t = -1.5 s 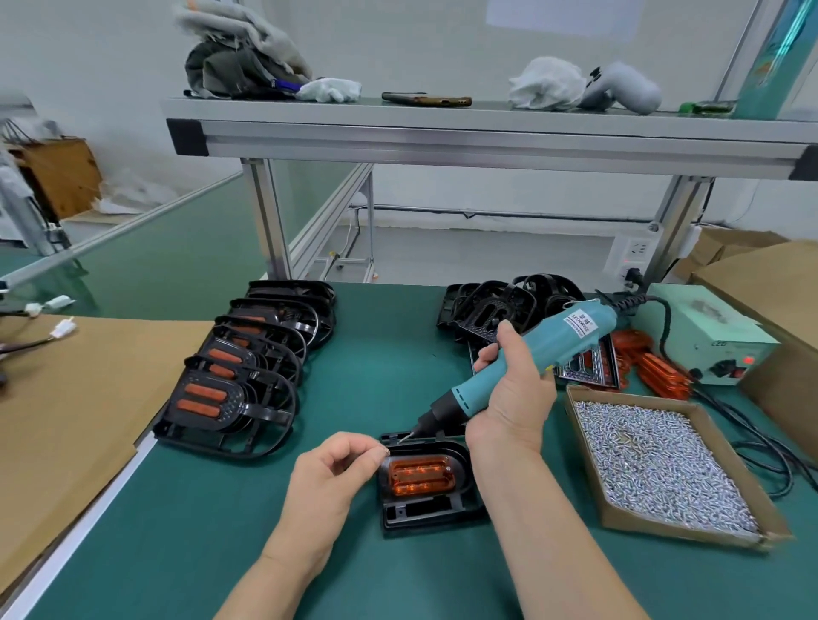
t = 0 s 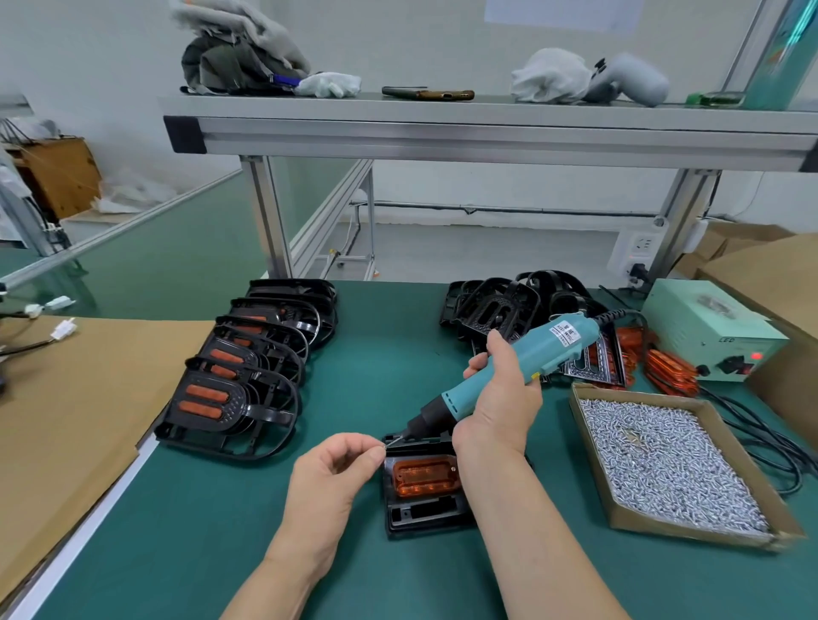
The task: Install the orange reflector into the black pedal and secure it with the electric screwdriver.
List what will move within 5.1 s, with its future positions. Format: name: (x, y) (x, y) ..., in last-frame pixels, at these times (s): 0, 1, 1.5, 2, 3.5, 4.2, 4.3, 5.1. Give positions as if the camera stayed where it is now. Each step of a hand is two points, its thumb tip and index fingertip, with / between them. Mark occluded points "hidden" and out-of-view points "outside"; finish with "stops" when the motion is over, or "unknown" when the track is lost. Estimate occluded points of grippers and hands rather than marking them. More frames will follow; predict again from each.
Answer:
teal electric screwdriver: (509, 372) (505, 372) (504, 374) (502, 368) (452, 355) (433, 354) (433, 355) (591, 348)
left hand: (381, 452)/(385, 447) (380, 449)/(381, 446) (381, 451)/(382, 446) (385, 461)/(385, 453) (447, 525)/(368, 388) stops
right hand: (487, 333)/(497, 344) (484, 336)/(495, 346) (484, 338)/(493, 349) (479, 335)/(490, 347) (418, 330)/(427, 346) (397, 343)/(413, 365) (398, 344)/(412, 365) (597, 298)/(582, 317)

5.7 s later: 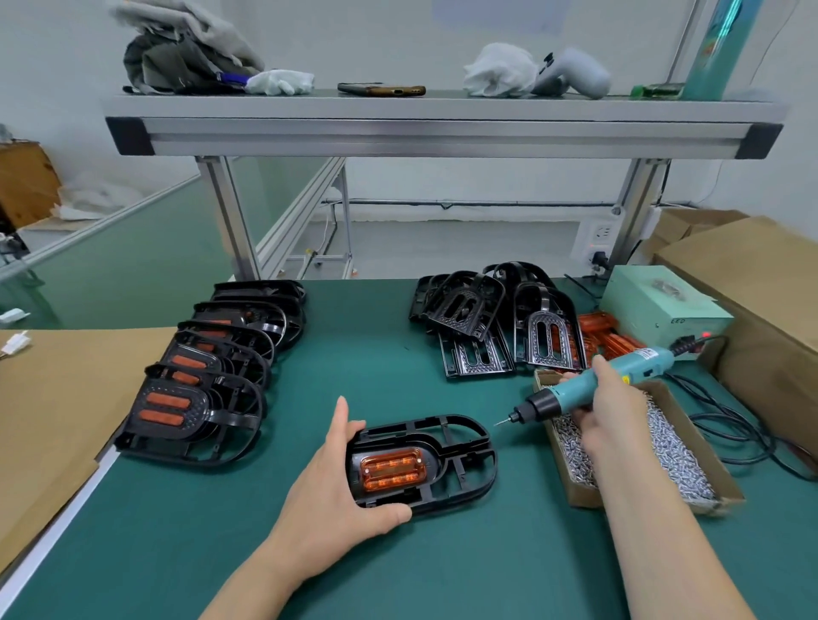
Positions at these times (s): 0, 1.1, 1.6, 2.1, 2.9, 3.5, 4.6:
black pedal with orange reflector: (421, 467) (430, 464) (394, 414) (368, 440) (376, 386) (209, 412) (175, 466)
left hand: (410, 513)/(338, 390) (447, 513)/(424, 377) (409, 440)/(350, 349) (354, 403)/(389, 416) (321, 424)/(324, 404) (116, 439)/(123, 430) (255, 510)/(169, 422)
right hand: (591, 355)/(590, 364) (611, 408)/(623, 383) (490, 405)/(491, 382) (401, 391)/(394, 405) (411, 407)/(406, 413) (400, 413)/(392, 416) (400, 418)/(392, 417)

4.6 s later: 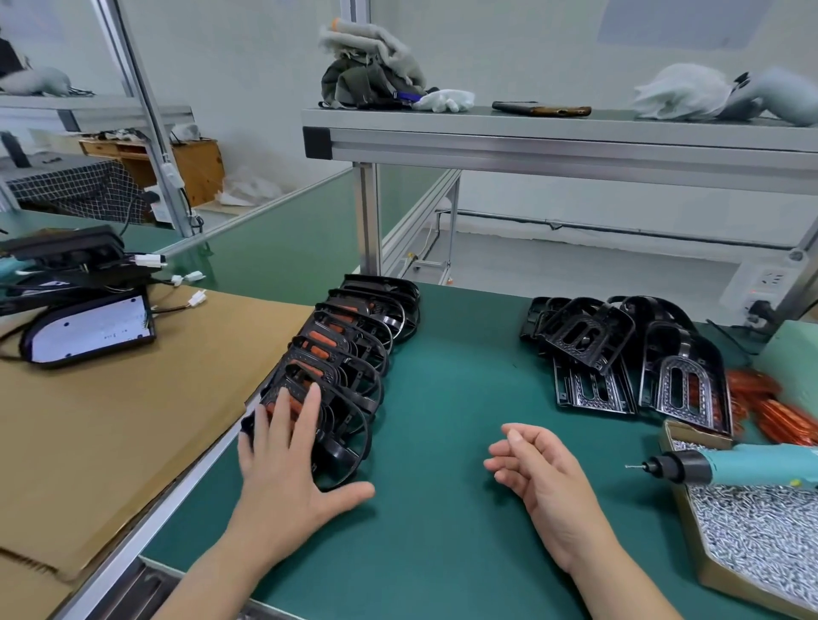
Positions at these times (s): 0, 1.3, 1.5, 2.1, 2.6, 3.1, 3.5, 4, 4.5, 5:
black pedal with orange reflector: (311, 426) (317, 398) (311, 405) stops
black pedal frame: (587, 335) (584, 331) (588, 326) (555, 356) (532, 445) (525, 482) (531, 494) (549, 495) stops
left hand: (368, 483)/(309, 387) (387, 441)/(333, 378) (386, 444)/(336, 378) (486, 421)/(461, 336) (487, 431)/(494, 431) (451, 458)/(455, 429) (443, 474)/(465, 432) (458, 480)/(492, 437) (452, 489)/(493, 440) (453, 490)/(494, 443)
right hand: (509, 434)/(499, 432) (593, 367)/(599, 363) (607, 351)/(608, 340) (570, 360)/(563, 351) (519, 403)/(504, 381) (698, 354)/(682, 349) (760, 382)/(751, 377) (767, 393)/(746, 384) (734, 385)/(753, 378) (743, 380)/(758, 371)

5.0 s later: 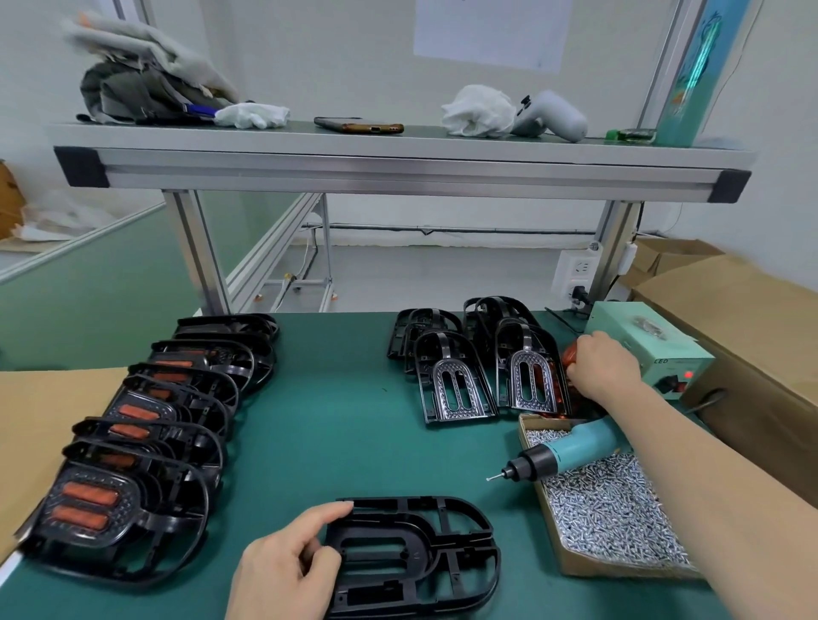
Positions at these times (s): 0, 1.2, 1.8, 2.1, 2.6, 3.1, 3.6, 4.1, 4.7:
black pedal frame: (409, 556) outside outside outside outside outside outside outside (407, 587)
orange reflector: (570, 357) (347, 498) (329, 525) (327, 530) (319, 572) (376, 530) (366, 566) (374, 572) (382, 567)
left hand: (322, 561)/(355, 497) (325, 506)/(334, 499) (324, 526)/(320, 472) (318, 523)/(300, 469) (327, 511)/(313, 500) (319, 522)/(334, 510) (335, 537)/(352, 533) (359, 550)/(363, 555) (359, 554)/(364, 560)
right hand: (575, 359)/(584, 348) (377, 515)/(379, 508) (364, 536)/(363, 532) (349, 554)/(357, 541) (326, 503)/(326, 481) (414, 489)/(412, 506) (391, 508)/(392, 520) (401, 527)/(400, 532) (502, 472)/(500, 482)

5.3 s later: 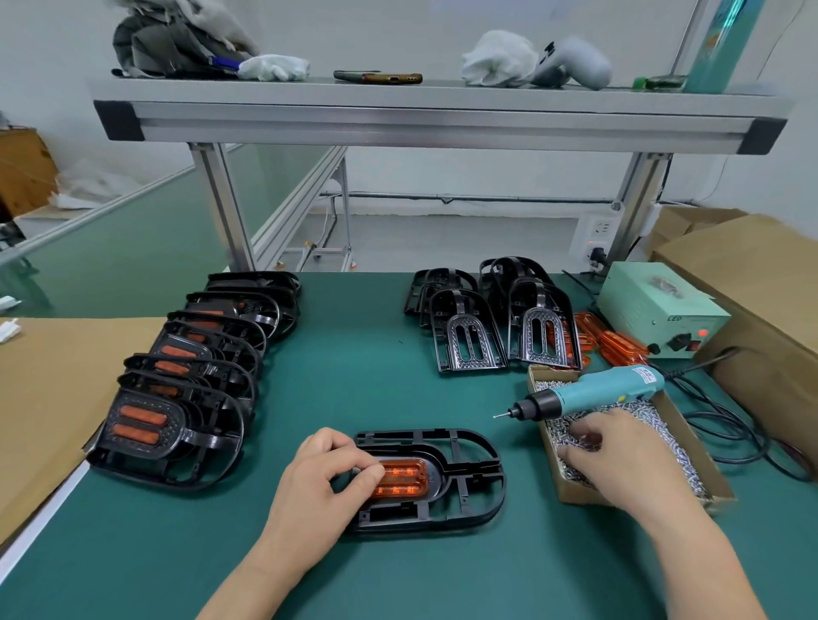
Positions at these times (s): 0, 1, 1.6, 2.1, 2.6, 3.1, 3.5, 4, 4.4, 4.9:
teal electric screwdriver: (589, 392) (589, 392) (589, 392) (589, 392) (589, 392) (588, 392) (575, 367) (496, 360) (511, 357) (504, 358)
small silver screw: hidden (416, 430) (374, 459) (375, 461) (372, 460) (372, 459) (376, 461) (395, 460) (389, 455) (388, 455)
left hand: (378, 471)/(383, 479) (373, 459)/(372, 444) (373, 459)/(374, 455) (371, 465)/(370, 471) (367, 465)/(367, 476) (366, 463)/(367, 472) (371, 461)/(373, 470) (389, 463)/(392, 466) (382, 459)/(386, 466) (382, 458)/(384, 467)
right hand: (556, 447)/(565, 436) (422, 433)/(417, 435) (380, 457)/(379, 460) (384, 455)/(382, 452) (616, 394)/(612, 393) (598, 361)/(577, 373) (568, 324)/(550, 329) (461, 323)/(478, 335) (476, 323)/(493, 336) (471, 326)/(485, 343)

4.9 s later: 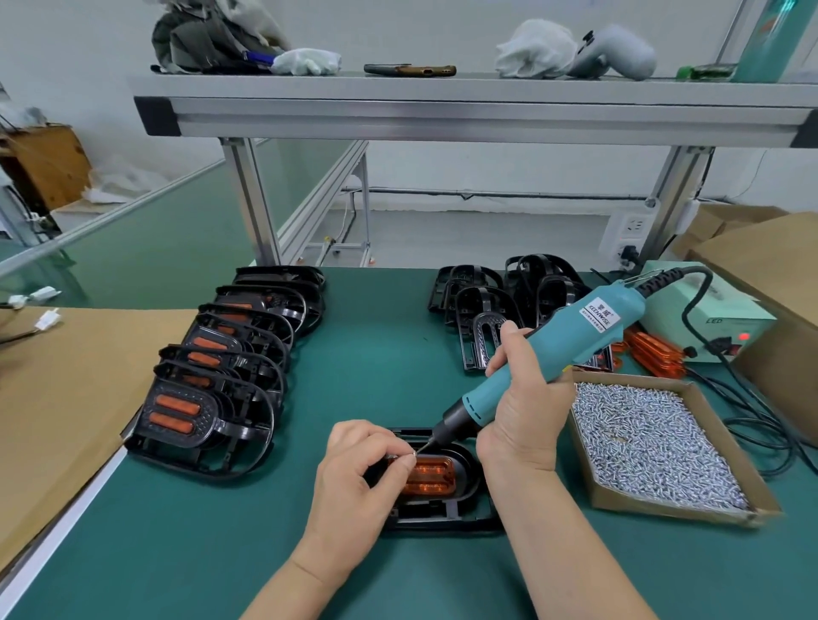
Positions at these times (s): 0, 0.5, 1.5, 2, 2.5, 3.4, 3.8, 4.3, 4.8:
teal electric screwdriver: (542, 358) (536, 357) (543, 354) (528, 352) (524, 349) (500, 349) (560, 333) (619, 369) (614, 380)
left hand: (411, 455)/(413, 464) (411, 456)/(409, 466) (435, 469)/(439, 480) (432, 469)/(438, 482) (463, 536)/(437, 483) (463, 532)/(439, 484) (459, 536)/(439, 486) (460, 539)/(438, 485) (460, 538)/(441, 479)
right hand: (504, 324)/(520, 342) (497, 328)/(512, 348) (495, 334)/(506, 349) (478, 338)/(490, 351) (473, 337)/(489, 346) (450, 345)/(464, 370) (516, 305)/(527, 316) (615, 341)/(615, 354) (617, 354)/(679, 359)

